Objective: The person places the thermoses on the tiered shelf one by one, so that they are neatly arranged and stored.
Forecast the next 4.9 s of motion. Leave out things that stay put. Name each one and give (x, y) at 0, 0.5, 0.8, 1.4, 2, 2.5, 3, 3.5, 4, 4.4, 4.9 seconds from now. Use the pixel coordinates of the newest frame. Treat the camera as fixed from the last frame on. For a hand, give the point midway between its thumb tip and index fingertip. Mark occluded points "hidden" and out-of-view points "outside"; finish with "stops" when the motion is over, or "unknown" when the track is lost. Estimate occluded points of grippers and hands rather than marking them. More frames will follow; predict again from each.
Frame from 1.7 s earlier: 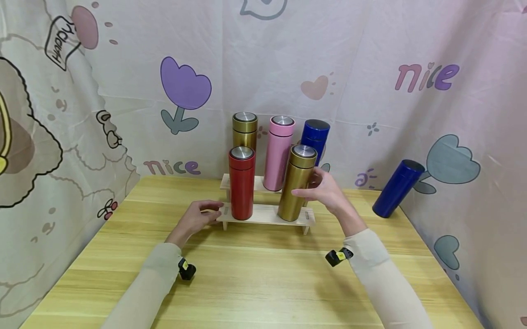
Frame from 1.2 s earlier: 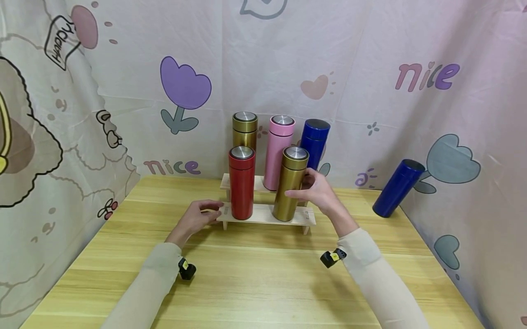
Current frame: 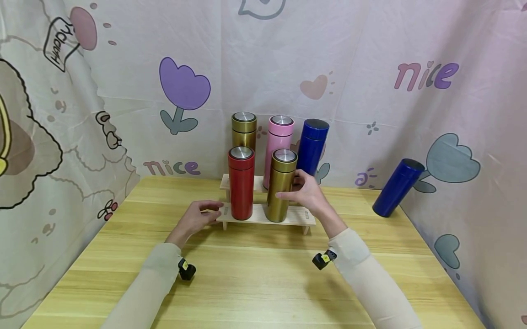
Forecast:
right hand: (277, 186) (275, 186) (273, 185) (272, 185) (271, 184) (271, 185) (272, 185) (275, 185) (289, 186) (305, 185) (328, 183)

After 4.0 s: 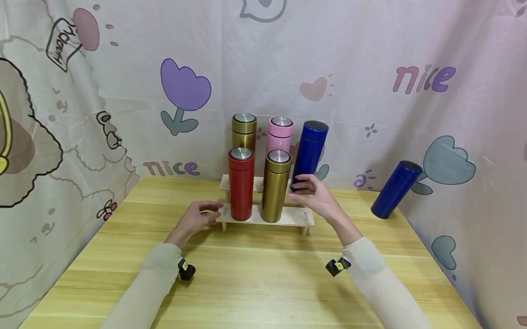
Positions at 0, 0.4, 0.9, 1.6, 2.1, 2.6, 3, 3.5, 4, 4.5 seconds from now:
right hand: (289, 187) (304, 186) (327, 184) (361, 190) (379, 193) (391, 198) (399, 202) (405, 197) (402, 193) (398, 189)

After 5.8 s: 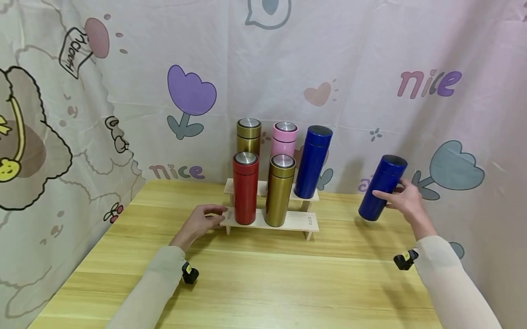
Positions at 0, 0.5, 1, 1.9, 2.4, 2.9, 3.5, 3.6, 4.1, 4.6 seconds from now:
blue thermos: (383, 187) (372, 186) (360, 186) (342, 191) (332, 192) (325, 192) (318, 194) (317, 194) (314, 194) (312, 194)
right hand: (382, 184) (370, 183) (357, 184) (337, 189) (328, 190) (321, 190) (314, 191) (313, 191) (309, 192) (308, 192)

